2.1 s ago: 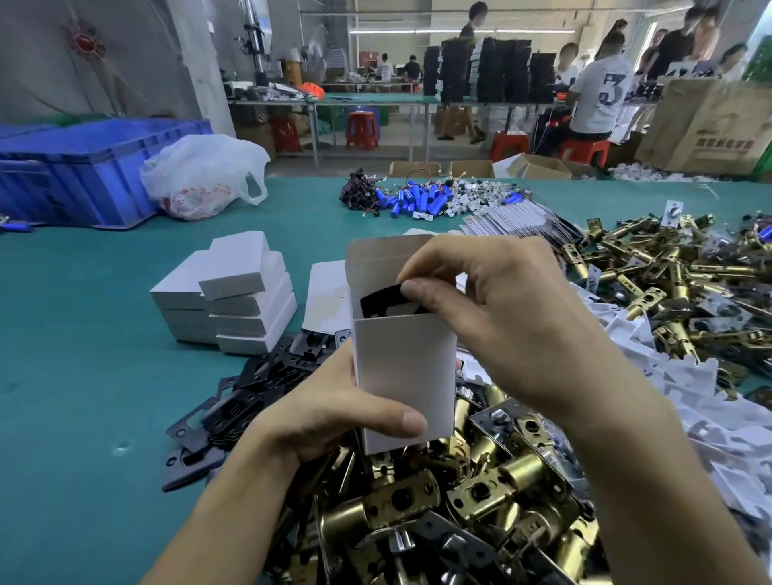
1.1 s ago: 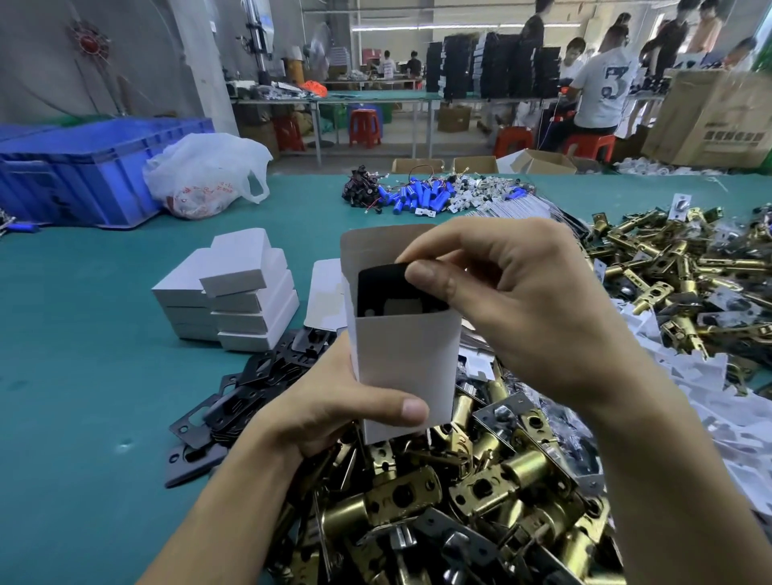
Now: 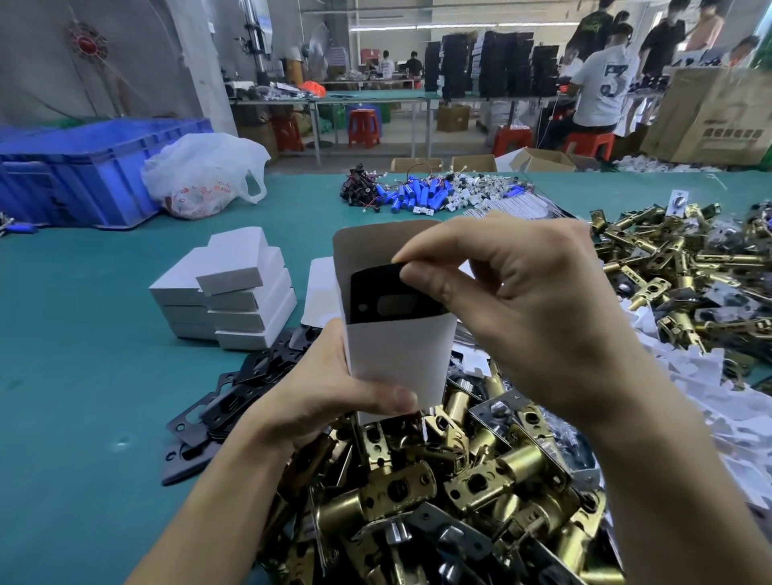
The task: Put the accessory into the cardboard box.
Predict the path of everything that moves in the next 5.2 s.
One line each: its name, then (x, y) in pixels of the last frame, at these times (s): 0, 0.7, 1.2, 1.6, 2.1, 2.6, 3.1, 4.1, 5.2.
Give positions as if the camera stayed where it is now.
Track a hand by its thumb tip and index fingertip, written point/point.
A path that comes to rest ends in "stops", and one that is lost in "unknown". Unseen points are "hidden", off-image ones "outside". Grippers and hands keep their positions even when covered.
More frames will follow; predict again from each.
white cardboard box: (399, 352) (401, 357) (400, 357) (399, 358) (399, 354) (367, 321) (380, 327) (411, 347) (406, 347)
black strike plate: (393, 296) (398, 299) (388, 292) (381, 308) hidden hidden hidden hidden hidden
left hand: (416, 402)/(438, 322) (418, 404)/(438, 328) (420, 410)/(439, 337) (415, 411)/(437, 335) (413, 398)/(433, 338) (394, 344)/(393, 300) (409, 363)/(416, 314) (435, 389)/(432, 336) (427, 380)/(436, 329)
right hand: (409, 269)/(397, 268) (409, 274)/(397, 276) (400, 265)/(391, 265) (396, 292)/(383, 295) (411, 271)/(400, 272) (527, 361)/(511, 353) (514, 382)/(529, 379) (508, 192)/(524, 155) (406, 289)/(399, 288)

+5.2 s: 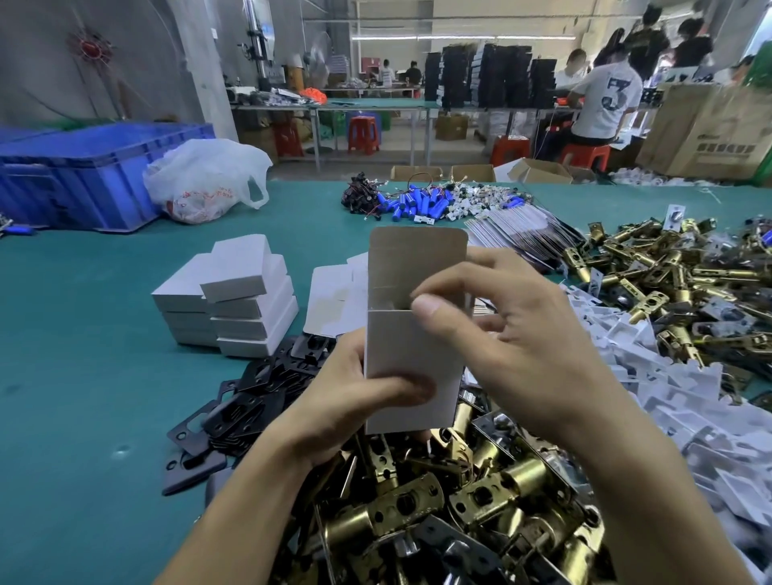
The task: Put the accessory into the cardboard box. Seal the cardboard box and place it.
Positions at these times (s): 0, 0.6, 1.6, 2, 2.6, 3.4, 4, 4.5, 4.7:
white cardboard box: (414, 359) (411, 352) (434, 396) (435, 395) (439, 392) (434, 394) stops
left hand: (434, 393)/(443, 342) (421, 342)/(439, 314) (447, 357)/(445, 331) (457, 367)/(416, 290) (416, 310)/(406, 304) (415, 305)/(407, 311) (409, 315)/(425, 315) (444, 361)/(422, 334) (438, 352)/(418, 331)
right hand: (417, 304)/(408, 302) (427, 318)/(462, 247) (459, 338)/(462, 310) (473, 319)/(459, 286) (454, 330)/(445, 300) (429, 313)/(446, 316) (441, 320)/(434, 311) (459, 359)/(442, 327) (459, 352)/(436, 328)

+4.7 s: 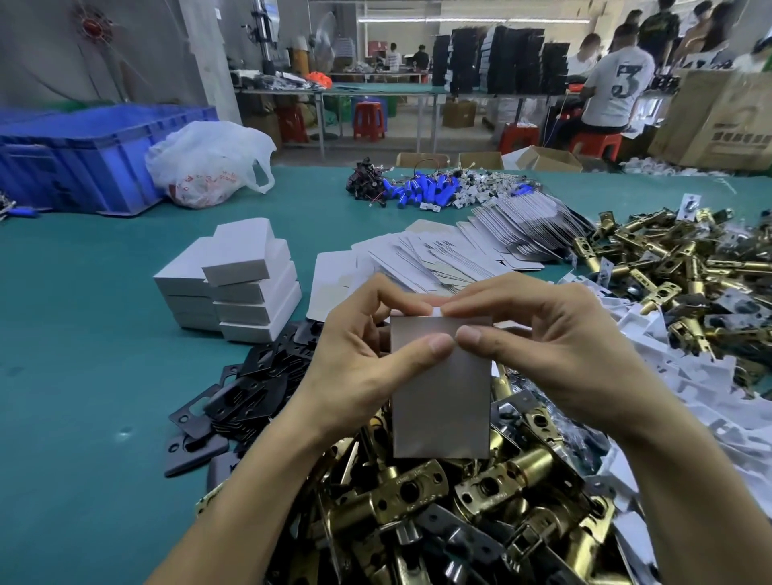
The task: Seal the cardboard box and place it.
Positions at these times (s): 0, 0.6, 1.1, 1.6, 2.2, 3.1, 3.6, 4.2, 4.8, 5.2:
white cardboard box: (442, 385) (431, 368) (410, 314) (432, 323) (428, 340) (207, 213) (234, 226) (235, 234) stops
left hand: (445, 338)/(424, 317) (451, 334)/(428, 294) (427, 313)/(388, 254) (414, 290)/(388, 245) (404, 300)/(403, 300) (206, 199)/(184, 229) (234, 217)/(201, 235) (268, 254)/(189, 239) (272, 265)/(182, 242) (310, 299)/(302, 296)
right hand: (467, 338)/(443, 313) (461, 357)/(452, 267) (447, 341)/(434, 318) (467, 290)/(455, 293) (465, 289)/(458, 294) (450, 321)/(443, 311) (446, 324)/(440, 316) (449, 323)/(442, 316) (450, 326)/(444, 322) (447, 300)/(441, 303)

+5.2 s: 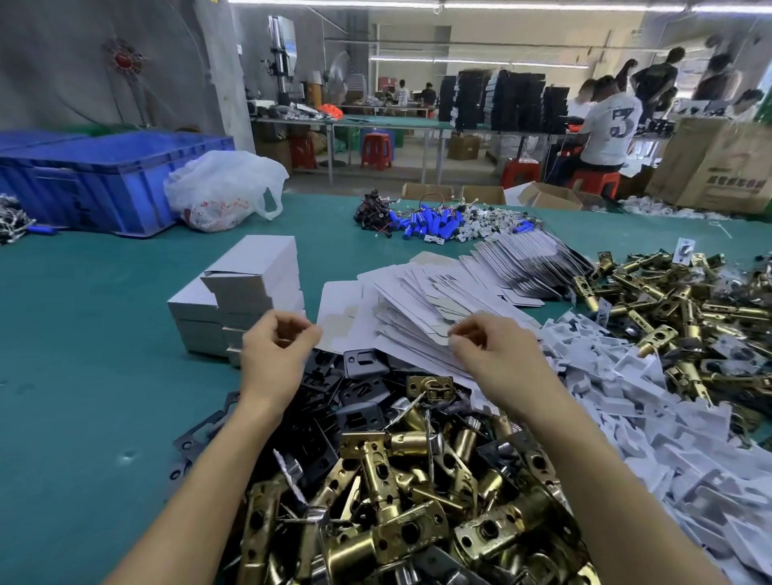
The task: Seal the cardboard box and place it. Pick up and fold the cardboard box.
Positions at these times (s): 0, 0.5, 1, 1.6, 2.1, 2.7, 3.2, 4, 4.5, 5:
white cardboard box: hidden hidden (390, 325) (404, 366) (398, 365) (431, 371) (386, 337) (458, 369) (443, 393) (442, 403)
left hand: (317, 329)/(310, 327) (395, 374)/(389, 371) (409, 304)/(367, 295) (402, 298)/(475, 338) (377, 297)/(458, 336) (454, 333)/(408, 286) (427, 330)/(389, 294) (514, 399)/(463, 306) (452, 323)/(457, 300) (462, 332)/(449, 284)
right hand: (450, 337)/(444, 339) (446, 330)/(444, 336) (436, 345)/(431, 344) (395, 424)/(404, 343) (419, 415)/(390, 359) (438, 371)/(440, 319) (445, 406)/(414, 325) (481, 352)/(476, 322) (499, 340)/(532, 284) (498, 333)/(511, 300)

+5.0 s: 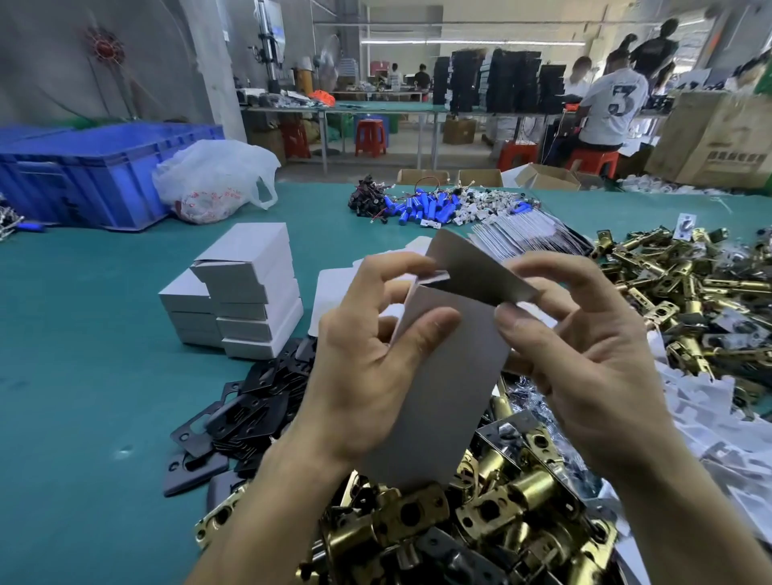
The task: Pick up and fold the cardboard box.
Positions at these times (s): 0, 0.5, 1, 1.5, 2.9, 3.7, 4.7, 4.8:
white cardboard box: (438, 384) (451, 385) (451, 389) (456, 389) (433, 391) (399, 327) (439, 325) (447, 336)
left hand: (457, 310)/(442, 259) (477, 329)/(441, 268) (480, 321)/(461, 242) (468, 304)/(464, 257) (441, 302)/(441, 285) (411, 276)/(322, 261) (389, 272)/(416, 275) (363, 258)/(414, 260)
right hand: (494, 309)/(507, 273) (501, 304)/(500, 282) (515, 315)/(502, 282) (522, 319)/(505, 269) (471, 363)/(473, 310) (414, 374)/(416, 320) (462, 375)/(452, 310) (485, 360)/(455, 307)

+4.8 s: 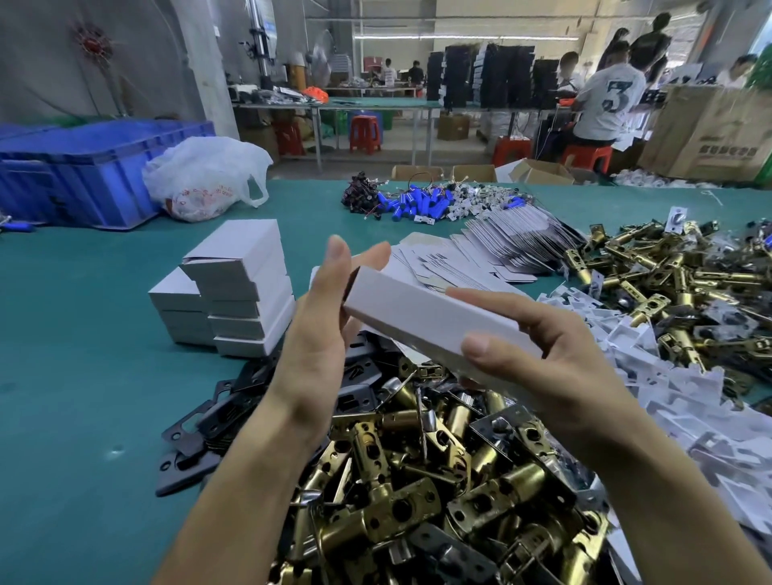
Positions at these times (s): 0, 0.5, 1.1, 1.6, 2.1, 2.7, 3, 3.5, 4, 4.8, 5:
white cardboard box: (437, 330) (446, 328) (415, 295) (464, 315) (448, 359) (371, 332) (375, 336) (342, 301) (311, 277) (442, 363) (456, 377)
brass door latch: (385, 422) (385, 422) (385, 422) (385, 422) (385, 422) (385, 422) (385, 422) (386, 422) (452, 373) (584, 256) (595, 252)
left hand: (350, 252)/(403, 254) (388, 264)/(419, 240) (440, 309)/(393, 262) (502, 410)/(437, 298) (486, 370)/(416, 250) (431, 317)/(369, 269) (407, 319)/(360, 280) (369, 284)/(321, 262) (314, 254)/(279, 255) (454, 401)/(444, 351) (464, 424)/(466, 379)
right hand: (474, 353)/(445, 301) (459, 362)/(448, 301) (491, 307)/(514, 262) (488, 320)/(528, 249) (451, 315)/(468, 236) (410, 409)/(415, 360) (391, 420)/(401, 357) (399, 427)/(393, 397) (463, 384)/(463, 373) (557, 290)/(558, 260) (532, 271)/(579, 241)

